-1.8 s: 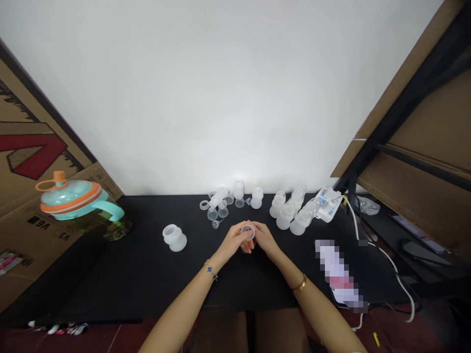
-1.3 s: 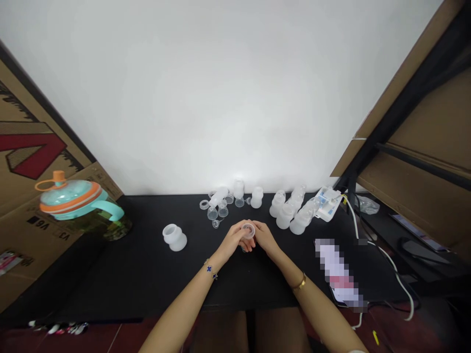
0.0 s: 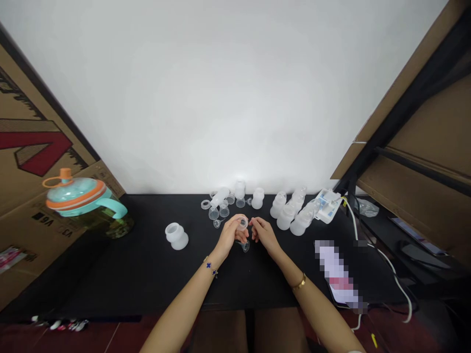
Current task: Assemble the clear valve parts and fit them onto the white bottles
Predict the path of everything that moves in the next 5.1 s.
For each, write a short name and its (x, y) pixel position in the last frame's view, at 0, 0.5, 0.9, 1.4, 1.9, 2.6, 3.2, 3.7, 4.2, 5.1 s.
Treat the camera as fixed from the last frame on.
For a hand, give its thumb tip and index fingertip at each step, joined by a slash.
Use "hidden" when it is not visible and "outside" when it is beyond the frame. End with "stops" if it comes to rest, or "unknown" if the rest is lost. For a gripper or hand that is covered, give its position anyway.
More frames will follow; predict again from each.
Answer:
left hand: (243, 219)/(247, 220) (247, 221)/(248, 223) (244, 223)/(244, 217) (246, 222)/(245, 217) (243, 224)/(244, 217) (242, 223)/(245, 218) (242, 220)/(245, 220) (247, 221)/(247, 222) (247, 221)/(246, 220) (237, 212)/(243, 217)
right hand: (251, 218)/(250, 226) (251, 219)/(249, 226) (251, 219)/(249, 226) (251, 219)/(249, 226) (251, 219)/(249, 225) (251, 219)/(249, 225) (251, 219)/(249, 225) (251, 219)/(249, 226) (256, 216)/(253, 218) (258, 204)/(255, 194)

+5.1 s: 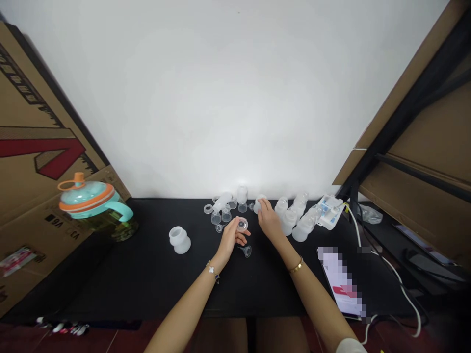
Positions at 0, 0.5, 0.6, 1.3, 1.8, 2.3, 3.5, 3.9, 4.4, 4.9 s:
translucent white collar ring: (241, 225) (239, 222) (237, 220) (236, 220) (236, 221) (236, 221) (234, 226) (231, 223) stops
white plastic bottle: (260, 204) (258, 221) (255, 225) (251, 230) (250, 227) (250, 225) (250, 225) (250, 225) (249, 225) (241, 231)
left hand: (239, 216)/(245, 221) (236, 215)/(241, 216) (235, 215)/(239, 214) (234, 215)/(238, 213) (233, 215)/(237, 214) (231, 214)/(236, 218) (232, 215)/(237, 223) (228, 213)/(232, 218) (223, 212)/(227, 213) (223, 212)/(227, 218)
right hand: (260, 209)/(257, 199) (260, 213)/(255, 207) (257, 218)/(252, 211) (249, 225)/(245, 219) (247, 226)/(249, 213) (244, 228)/(251, 210) (244, 229)/(250, 212) (244, 230)/(248, 215) (244, 231)/(248, 223) (238, 240)/(241, 226)

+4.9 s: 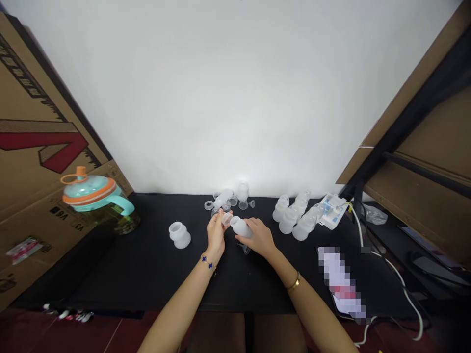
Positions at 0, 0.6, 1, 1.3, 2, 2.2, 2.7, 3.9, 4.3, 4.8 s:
left hand: (223, 209)/(227, 214) (224, 210)/(226, 217) (226, 211)/(228, 216) (227, 211)/(228, 215) (229, 212)/(230, 214) (231, 213)/(231, 214) stops

